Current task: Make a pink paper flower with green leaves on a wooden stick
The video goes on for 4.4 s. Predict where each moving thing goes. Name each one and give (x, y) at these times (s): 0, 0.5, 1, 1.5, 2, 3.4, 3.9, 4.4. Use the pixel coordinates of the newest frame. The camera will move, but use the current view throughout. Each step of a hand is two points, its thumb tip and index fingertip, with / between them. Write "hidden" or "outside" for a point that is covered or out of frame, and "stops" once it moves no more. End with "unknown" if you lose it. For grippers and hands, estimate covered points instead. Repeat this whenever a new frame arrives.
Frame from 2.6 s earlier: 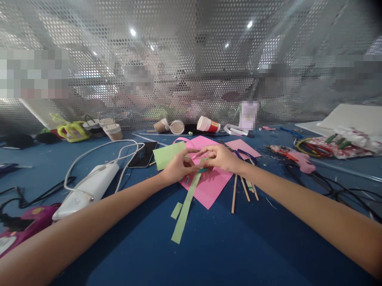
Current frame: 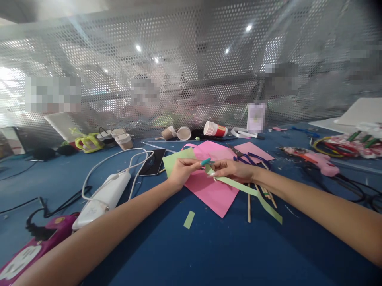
long light green paper strip: (245, 188) (242, 183) (239, 181) (233, 180) (232, 180) (230, 176) (229, 176) (222, 169)
left hand: (205, 162)/(204, 165) (210, 166)/(206, 164) (210, 165)/(204, 159) (203, 160)/(197, 158) (209, 165)/(201, 161) (206, 160)/(202, 161) (206, 160)/(203, 158) (204, 157)/(201, 165)
right hand: (213, 176)/(211, 176) (212, 176)/(208, 176) (212, 167)/(208, 172) (208, 162)/(207, 167) (205, 178)/(208, 174) (206, 167)/(211, 172) (206, 164)/(209, 170) (207, 159)/(212, 169)

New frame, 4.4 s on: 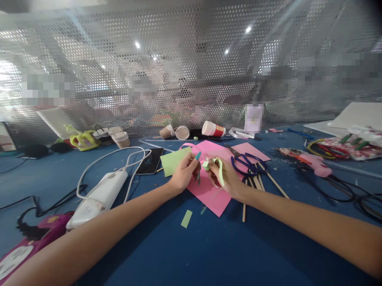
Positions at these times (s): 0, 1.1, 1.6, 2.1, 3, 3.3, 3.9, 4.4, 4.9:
long light green paper strip: (220, 168) (232, 167) (236, 168) (234, 165) (237, 166) (234, 168) (230, 160) (240, 185) (208, 161)
left hand: (203, 157)/(199, 164) (211, 173)/(205, 162) (207, 169)/(206, 163) (211, 172)/(202, 164) (207, 169)/(204, 163) (204, 166)/(203, 160) (202, 167)/(207, 159) (205, 173)/(208, 161) (196, 165)/(200, 156)
right hand: (205, 159)/(210, 168) (208, 158)/(214, 167) (209, 157)/(216, 165) (207, 161)/(211, 169) (210, 158)/(212, 170) (209, 159)/(213, 172) (226, 143)/(221, 143) (211, 174)/(214, 182) (204, 162)/(210, 170)

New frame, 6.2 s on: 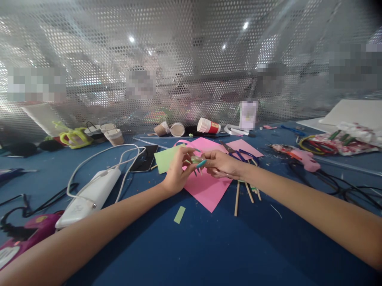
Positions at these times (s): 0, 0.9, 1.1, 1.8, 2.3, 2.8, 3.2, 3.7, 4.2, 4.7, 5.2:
long light green paper strip: (196, 160) (201, 165) (199, 161) (201, 166) (200, 167) (197, 164) (200, 167) (198, 167) (197, 167) (206, 171) (231, 169)
left hand: (198, 163)/(194, 155) (202, 167)/(200, 165) (200, 161)/(197, 164) (198, 158)/(194, 169) (198, 156)/(192, 169) (207, 166)/(199, 177) (210, 170)/(201, 178) (210, 174)/(202, 182) (207, 173)/(201, 184) (206, 170)/(202, 180) (203, 165)/(200, 178)
right hand: (197, 160)/(203, 166) (201, 161)/(205, 172) (200, 162)/(205, 169) (200, 173)/(203, 171) (202, 175)/(205, 172) (203, 177)/(207, 173) (207, 181)/(212, 175) (210, 182)/(215, 175) (208, 183)/(212, 178) (209, 173)/(204, 177) (208, 170)/(204, 173)

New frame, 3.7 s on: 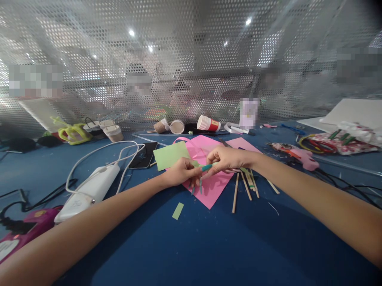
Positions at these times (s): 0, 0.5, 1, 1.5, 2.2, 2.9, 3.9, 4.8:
long light green paper strip: (196, 164) (195, 164) (205, 169) (229, 167) (229, 166) (228, 168) (207, 163) (207, 165)
left hand: (208, 171)/(200, 180) (205, 171)/(200, 181) (205, 167)/(201, 177) (201, 162)/(199, 175) (199, 158)/(200, 172) (202, 160)/(199, 172) (197, 158)/(198, 171) (202, 162)/(199, 172)
right hand: (208, 179)/(214, 172) (207, 180)/(211, 175) (208, 170)/(202, 174) (207, 168)/(202, 170) (206, 167)/(202, 169) (203, 170)/(198, 170) (205, 169)/(204, 168) (205, 171)/(199, 169)

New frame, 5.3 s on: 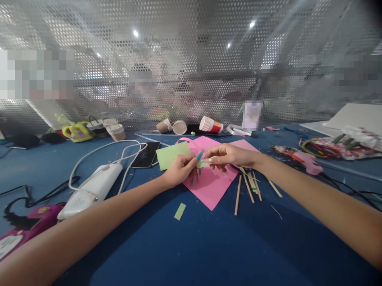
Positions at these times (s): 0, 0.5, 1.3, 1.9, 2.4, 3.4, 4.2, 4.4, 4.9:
long light green paper strip: (205, 163) (208, 160) (213, 159) (212, 158) (221, 180) (208, 190) (215, 179) (216, 180) (187, 171)
left hand: (202, 158)/(198, 170) (188, 153)/(196, 169) (202, 158)/(196, 167) (197, 154)/(191, 165) (205, 165)/(197, 175) (201, 169)/(202, 172) (207, 170)/(209, 162) (206, 170)/(208, 163) (200, 161)/(199, 155)
right hand: (208, 163)/(203, 164) (207, 166)/(204, 165) (204, 166)/(201, 165) (209, 163)/(202, 164) (202, 175)/(205, 169) (206, 170)/(210, 174) (206, 168)/(206, 171) (205, 169)/(206, 171) (204, 167)/(211, 168)

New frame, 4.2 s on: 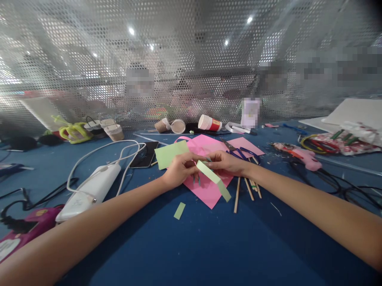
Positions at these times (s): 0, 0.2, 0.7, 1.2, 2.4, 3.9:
long light green paper strip: (214, 177) (215, 178) (186, 170) (186, 176) (177, 164) (184, 153)
left hand: (205, 169)/(207, 161) (205, 169)/(207, 162) (199, 159)/(197, 154) (196, 157)/(195, 154) (199, 157)/(194, 151) (196, 156)/(195, 156)
right hand: (205, 167)/(205, 169) (204, 168)/(205, 169) (203, 166)/(210, 167) (201, 166)/(210, 166) (199, 169)/(208, 169) (196, 166)/(205, 166)

